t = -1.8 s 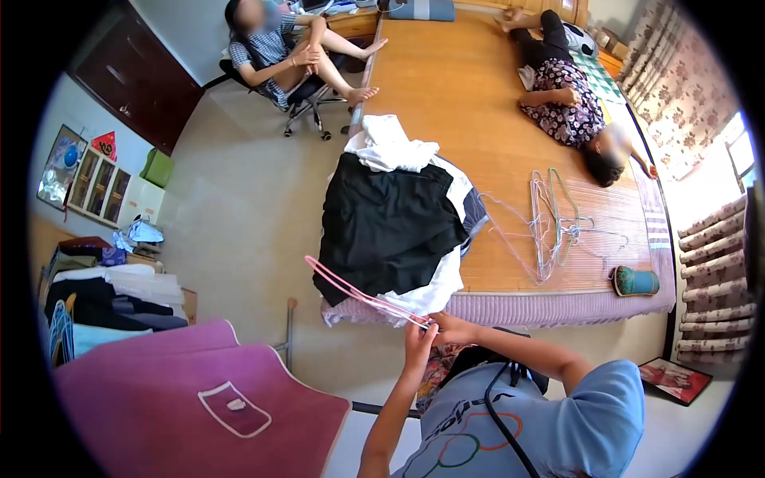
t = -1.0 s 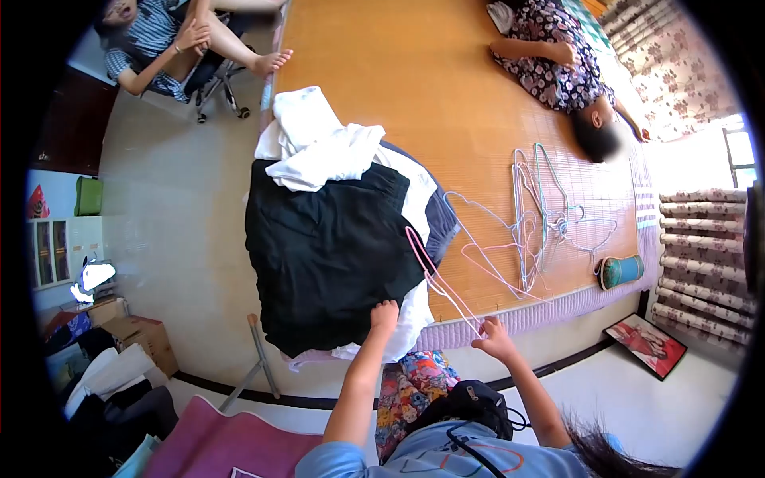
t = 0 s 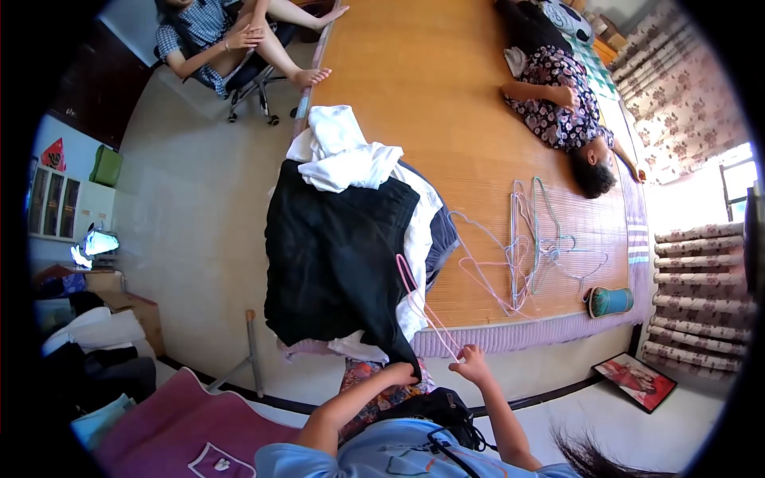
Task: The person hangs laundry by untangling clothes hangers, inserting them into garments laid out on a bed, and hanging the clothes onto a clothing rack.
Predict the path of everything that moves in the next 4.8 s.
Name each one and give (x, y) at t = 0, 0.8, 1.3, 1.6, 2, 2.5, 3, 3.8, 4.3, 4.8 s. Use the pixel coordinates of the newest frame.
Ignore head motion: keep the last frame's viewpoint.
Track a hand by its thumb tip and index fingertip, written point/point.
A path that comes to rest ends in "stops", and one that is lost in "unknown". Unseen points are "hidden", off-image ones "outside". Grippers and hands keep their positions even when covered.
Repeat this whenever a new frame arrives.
pink clothes hanger: (428, 313) (422, 335) (410, 329) (409, 331) (409, 352) (401, 365) (399, 348) (390, 339) (396, 402) (346, 420)
black T-shirt: (341, 287) (339, 275) (334, 275) (319, 314) (324, 336) (331, 332) (337, 337) (332, 354) (283, 330) (308, 330)
left hand: (420, 379)/(410, 380) (400, 281)/(392, 267) (381, 264)/(374, 256) (373, 279)/(365, 261) (347, 295)/(357, 273) (357, 278)/(353, 273) (323, 276)/(320, 270) (324, 270)/(328, 260) (363, 465)/(372, 471) (322, 443)/(326, 447)
right hand: (450, 368)/(458, 359) (434, 390)/(439, 386) (434, 395)/(436, 385) (435, 400)/(438, 391) (451, 428)/(452, 415) (452, 433)/(453, 420) (441, 424)/(440, 413) (425, 422)/(422, 396) (403, 412)/(425, 389) (383, 412)/(412, 388)

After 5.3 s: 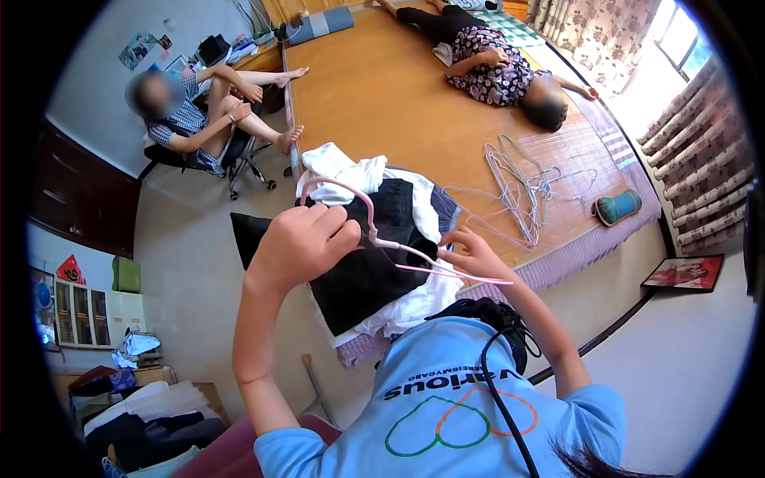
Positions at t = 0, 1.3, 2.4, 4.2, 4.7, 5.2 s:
pink clothes hanger: (380, 243) (389, 283) (375, 261) (39, 276) (98, 330) (101, 369)
black T-shirt: (359, 275) (396, 259) (365, 286) (118, 361) (140, 354) (118, 373)
left hand: (355, 240)/(340, 233) (404, 281)/(401, 278) (328, 303)/(305, 297) unknown
right hand: (441, 254)/(441, 251) (409, 273)/(388, 260) (441, 229)/(444, 222) (72, 289)/(82, 276) (107, 311)/(108, 304) (99, 339)/(99, 332)

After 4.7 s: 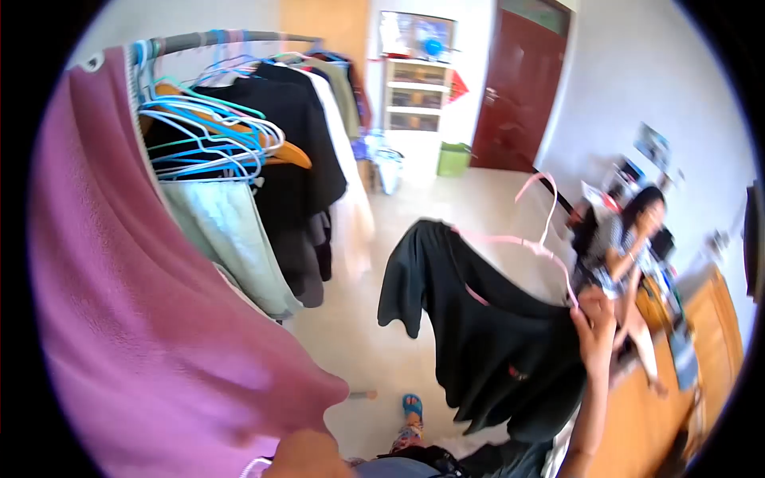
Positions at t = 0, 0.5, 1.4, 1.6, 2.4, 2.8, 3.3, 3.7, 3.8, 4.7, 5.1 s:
pink clothes hanger: (532, 251) (432, 182) (403, 105) (374, 86) (289, 56) hidden hidden hidden hidden hidden hidden
black T-shirt: (496, 347) (432, 229) (420, 138) (392, 116) (328, 91) hidden hidden hidden hidden hidden hidden
left hand: outside (412, 251)/(404, 228) (372, 150)/(370, 143) (366, 143)/(363, 136) (355, 138)/(349, 137) (368, 159)/(363, 162) (437, 227)/(432, 233) (482, 284)/(480, 293) (480, 298)/(477, 308) outside outside
right hand: (574, 313)/(580, 315) (482, 203)/(491, 207) (431, 112)/(437, 114) (398, 94)/(403, 96) (303, 65)/(305, 71) (352, 73)/(346, 70) (463, 103)/(464, 105) (507, 129)/(512, 139) (505, 143)/(518, 144) unknown

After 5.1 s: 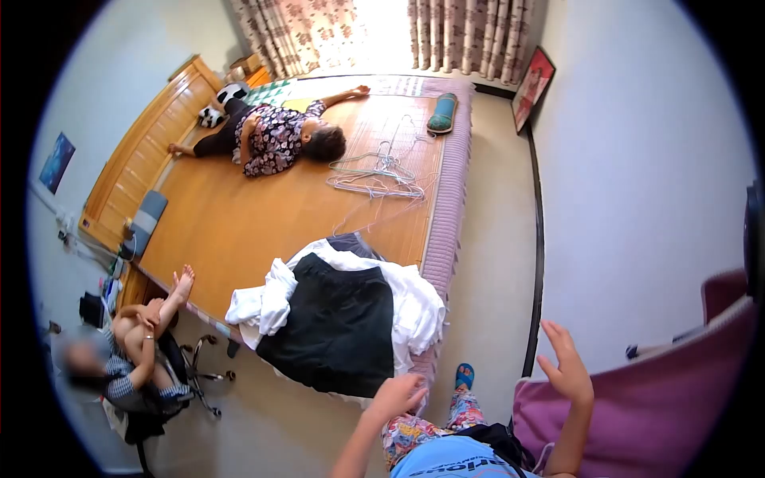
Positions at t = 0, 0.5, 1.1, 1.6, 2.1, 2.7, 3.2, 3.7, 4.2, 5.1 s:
pale pink clothes hanger: (377, 217) (377, 217) (377, 217) (377, 217) (401, 184) (398, 251) (445, 409) (373, 472) (300, 455) (295, 355)
left hand: (427, 392)/(423, 381) (496, 324)/(490, 316) (443, 192)/(435, 191) (451, 184)/(446, 191) (436, 170)/(429, 178) (454, 193)/(430, 214) (472, 352)/(460, 380) (380, 465)/(380, 470) (297, 445)/(306, 437) (279, 401)/(270, 388)
right hand: (541, 361)/(546, 324) (551, 269)/(547, 238) (472, 175)/(460, 161) (429, 175)/(424, 170) (436, 168)/(435, 158) (458, 182)/(447, 170) (472, 311)/(472, 307) (373, 431)/(369, 432) (326, 450)/(312, 446) (302, 407)/(308, 401)

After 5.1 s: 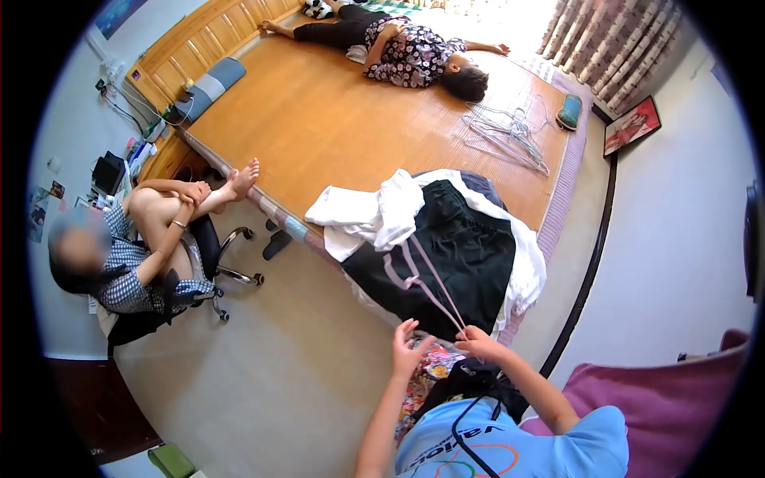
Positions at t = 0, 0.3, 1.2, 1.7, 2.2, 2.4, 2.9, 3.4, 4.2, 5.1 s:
pale pink clothes hanger: (428, 284) (443, 254) (498, 183) (436, 234) (388, 278) (377, 271) (332, 244) (339, 197) (366, 171) (312, 84)
white shirt: (377, 213) (378, 212) (404, 150) (402, 201) (397, 201) (394, 203) (347, 193) (361, 188) (351, 155) (307, 164)
left hand: (431, 337)/(410, 319) (395, 240)/(377, 236) (331, 166)/(333, 162) (347, 244)/(347, 242) (318, 262)/(319, 262) (316, 263)/(316, 261) (278, 242)/(279, 236) (254, 211)/(238, 192) (308, 129)/(300, 116) (279, 31)/(248, 36)
right hand: (453, 348)/(458, 342) (463, 309)/(466, 304) (460, 217)/(464, 217) (443, 276)/(449, 272) (459, 285)/(450, 282) (451, 264)/(444, 262) (394, 237)/(389, 237) (371, 243)/(358, 231) (420, 230)/(416, 220) (381, 136)/(391, 125)

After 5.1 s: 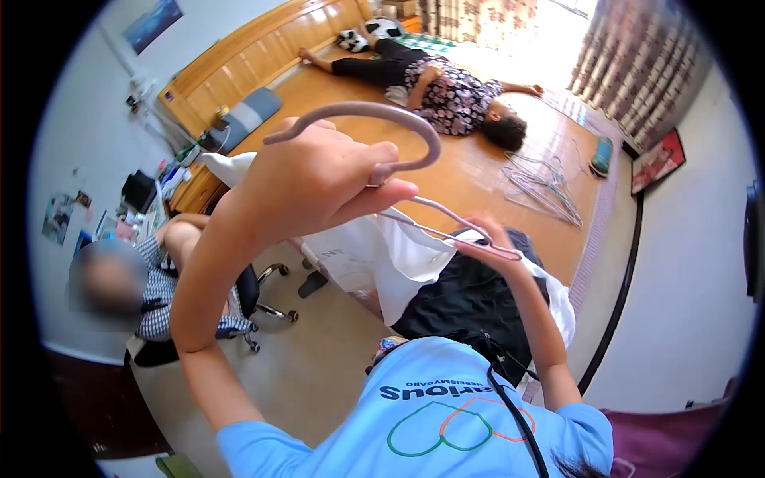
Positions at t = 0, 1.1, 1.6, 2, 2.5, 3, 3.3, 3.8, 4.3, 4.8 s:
pale pink clothes hanger: (400, 197) (273, 390) (287, 385) (314, 373) (324, 347) (274, 343) (260, 340) (260, 348) (272, 356) (302, 331)
white shirt: (377, 251) (326, 366) (327, 350) (336, 331) (354, 299) (316, 318) (297, 320) (300, 326) (319, 331) (332, 338)
left hand: (406, 195)/(362, 185) (257, 404)/(265, 411) (273, 399)/(276, 408) (308, 362)/(313, 370) (324, 338)/(325, 349) (273, 332)/(279, 339) (263, 329)/(267, 337) (262, 342)/(263, 346) (258, 353)/(264, 360) (307, 326)/(303, 338)
right hand: (457, 243)/(463, 224) (357, 229)/(317, 220) (353, 237)/(316, 228) (335, 287)/(299, 288) (331, 308)/(302, 318) (338, 284)/(298, 285) (311, 274)/(286, 271) (314, 278)/(295, 262) (349, 284)/(333, 270) (324, 327)/(320, 313)

